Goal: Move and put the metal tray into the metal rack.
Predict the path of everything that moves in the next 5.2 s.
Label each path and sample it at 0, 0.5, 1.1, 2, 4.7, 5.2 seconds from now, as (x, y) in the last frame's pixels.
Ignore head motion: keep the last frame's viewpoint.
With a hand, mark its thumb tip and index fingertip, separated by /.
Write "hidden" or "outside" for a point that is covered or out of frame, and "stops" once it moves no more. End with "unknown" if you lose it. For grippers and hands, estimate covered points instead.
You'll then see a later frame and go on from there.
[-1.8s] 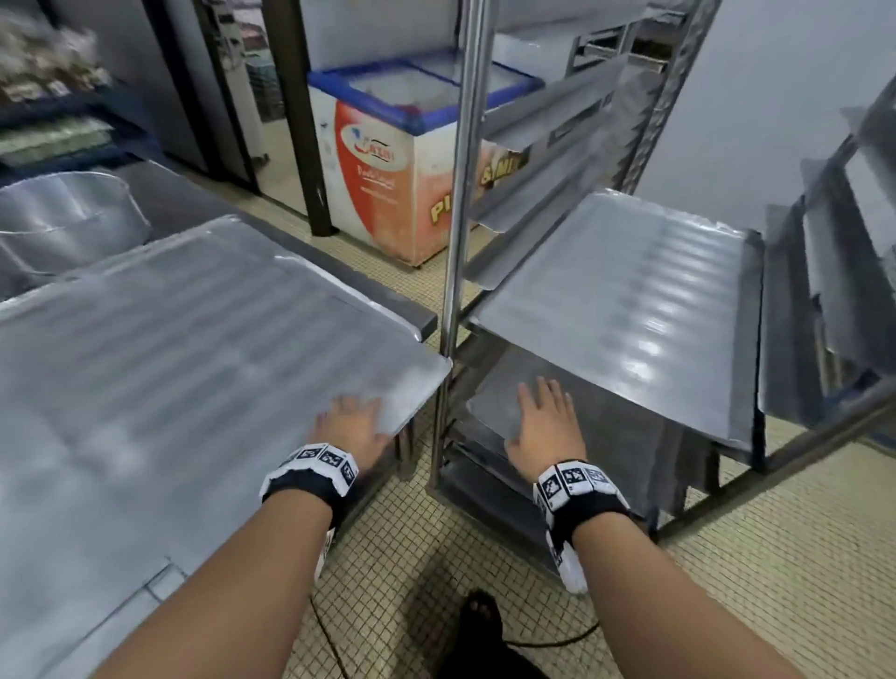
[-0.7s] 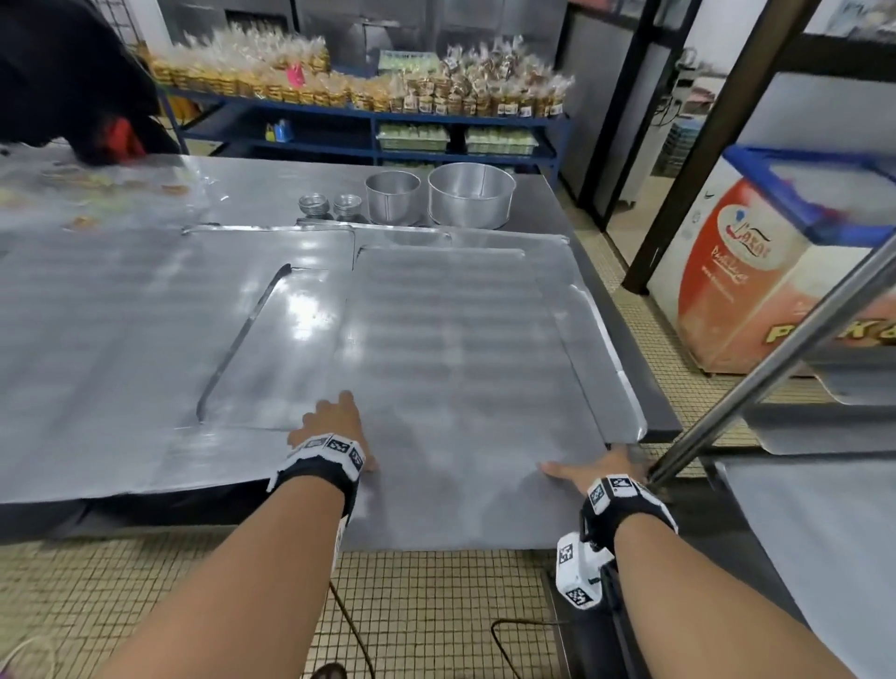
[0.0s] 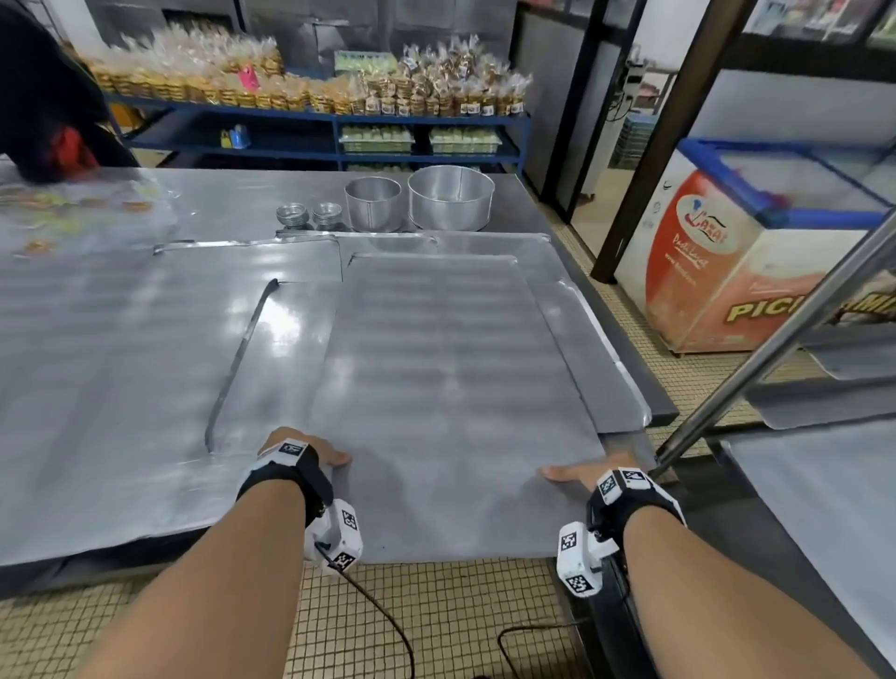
large flat metal tray: (445, 385) (409, 408) (387, 466) (303, 457) (329, 353) (340, 342)
left hand: (349, 457)/(309, 464) (305, 453)/(258, 452) (251, 519)/(207, 500) (199, 445)/(185, 431) (208, 400)/(220, 394) (226, 380)/(238, 373)
right hand: (533, 473)/(600, 468) (484, 506)/(563, 519) unknown

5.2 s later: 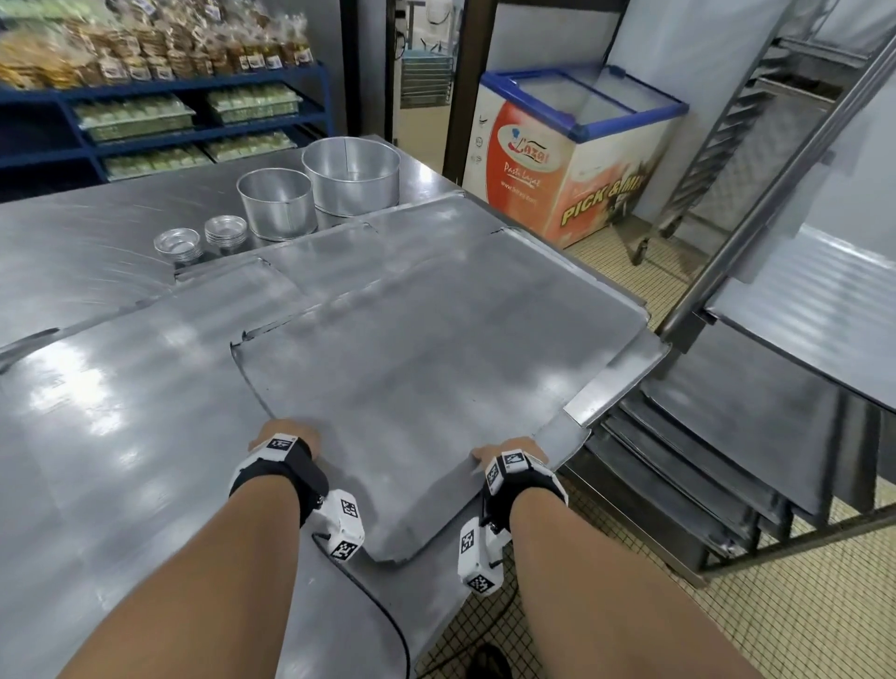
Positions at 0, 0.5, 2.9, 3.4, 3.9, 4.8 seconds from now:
large flat metal tray: (441, 361) (443, 355) (483, 429) (462, 449) (486, 510) (589, 487)
left hand: (333, 465)/(318, 452) (307, 447)/(301, 444) (340, 620)/(307, 647) (349, 658)/(320, 659) outside (475, 598)/(431, 607)
right hand: (478, 447)/(481, 448) (515, 425)/(522, 437) (579, 489)/(581, 482) unknown

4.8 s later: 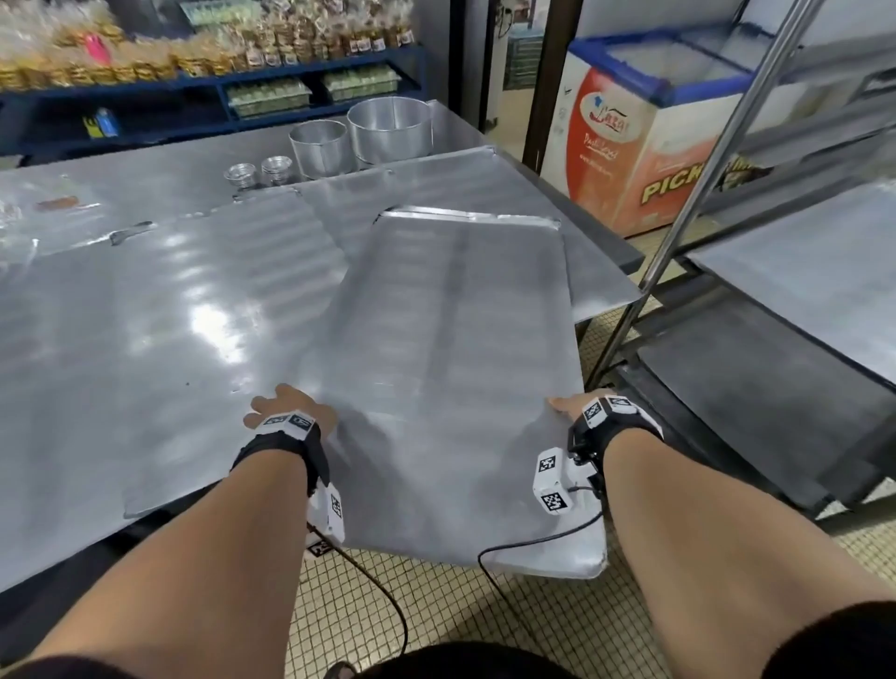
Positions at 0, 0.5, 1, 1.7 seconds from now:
large flat metal tray: (455, 367) (427, 356) (398, 346) (379, 362)

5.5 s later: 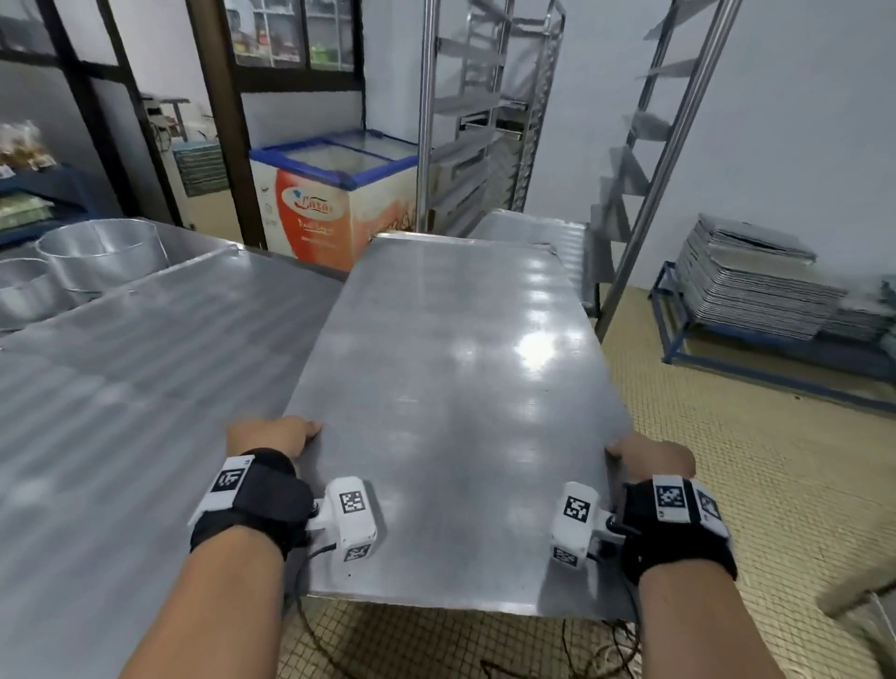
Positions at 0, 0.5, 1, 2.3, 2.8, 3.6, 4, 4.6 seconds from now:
large flat metal tray: (462, 385) (448, 377) (456, 312) (513, 214) (515, 207) (518, 204) (520, 195) (524, 184)
left hand: (331, 421)/(302, 430) (342, 381)/(322, 394) (358, 347)/(344, 350) (439, 257)/(419, 262) (447, 243)/(433, 249) (459, 298)/(482, 264) (462, 272)/(490, 251) (475, 251)/(498, 238)
right hand: (615, 454)/(626, 465) (614, 467)/(630, 479) (592, 426)/(597, 432) (586, 296)/(599, 303) (586, 273)/(597, 279) (550, 314)/(544, 291) (553, 301)/(546, 276) (558, 272)/(549, 253)

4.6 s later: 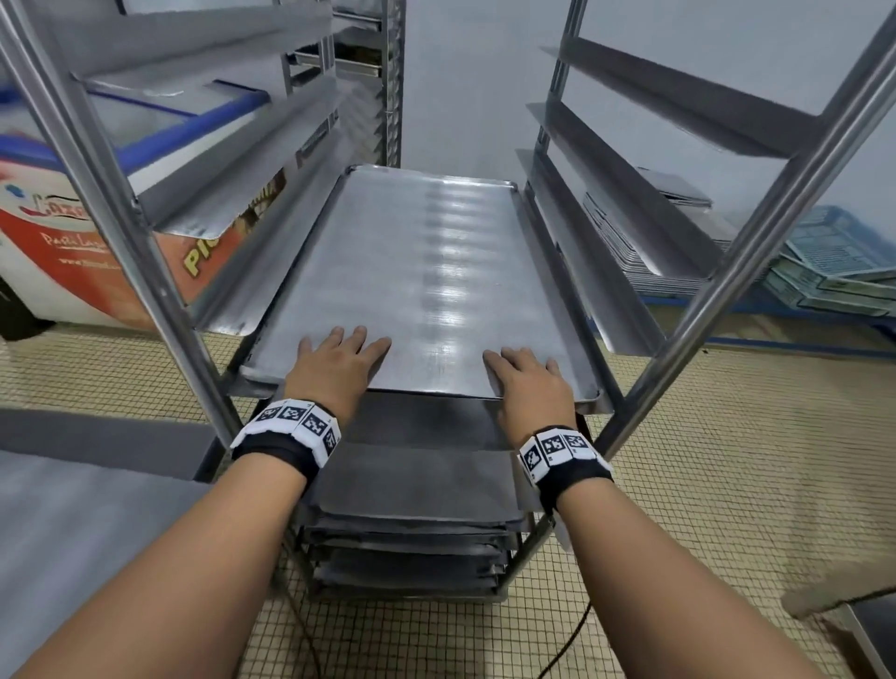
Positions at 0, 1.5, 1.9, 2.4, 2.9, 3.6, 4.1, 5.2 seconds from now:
large flat metal tray: (427, 266) (263, 601) (263, 601) (263, 601) (263, 601) (263, 601) (263, 601) hidden
right hand: (514, 399)/(489, 358) outside outside outside outside unknown

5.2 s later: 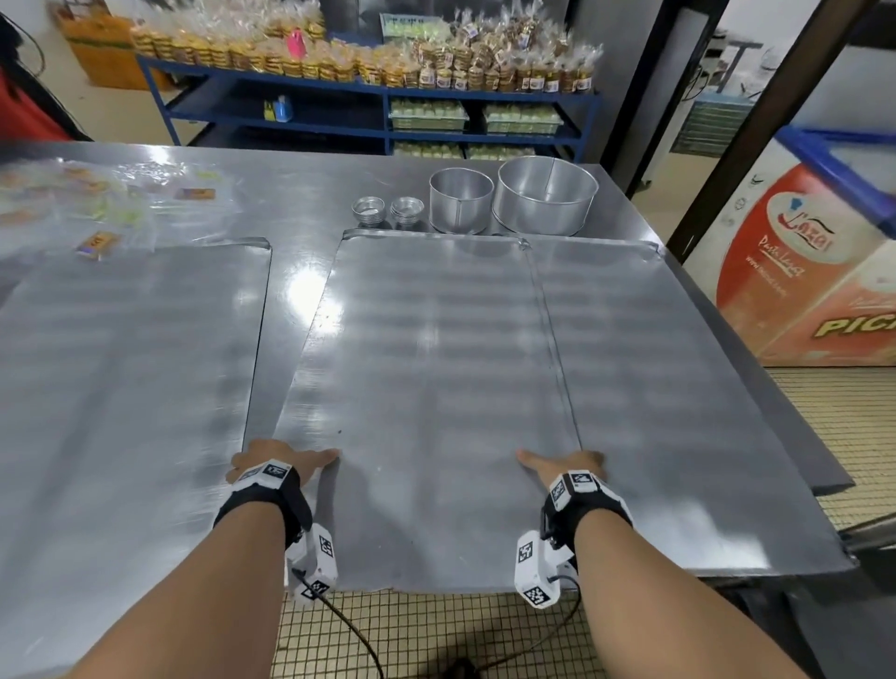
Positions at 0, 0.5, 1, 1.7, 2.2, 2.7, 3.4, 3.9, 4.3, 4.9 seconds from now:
large flat metal tray: (434, 385) (441, 400) (438, 404) (445, 413) (458, 410) (458, 408) (464, 405) (461, 403) (439, 418) (482, 515)
left hand: (347, 445)/(277, 463) (346, 470)/(296, 476) (312, 444)/(302, 467) (311, 448)/(296, 471) (325, 454)/(316, 462) (324, 463)/(318, 475) (357, 422)/(327, 442) (347, 439)/(356, 430) unknown
right hand: (518, 454)/(595, 466) (526, 466)/(603, 487) (537, 489)/(604, 506) (544, 497)/(600, 525) (537, 490)/(593, 517) (547, 491)/(618, 513) (551, 442)/(598, 461) (557, 437)/(588, 454) (557, 465)/(591, 482) outside

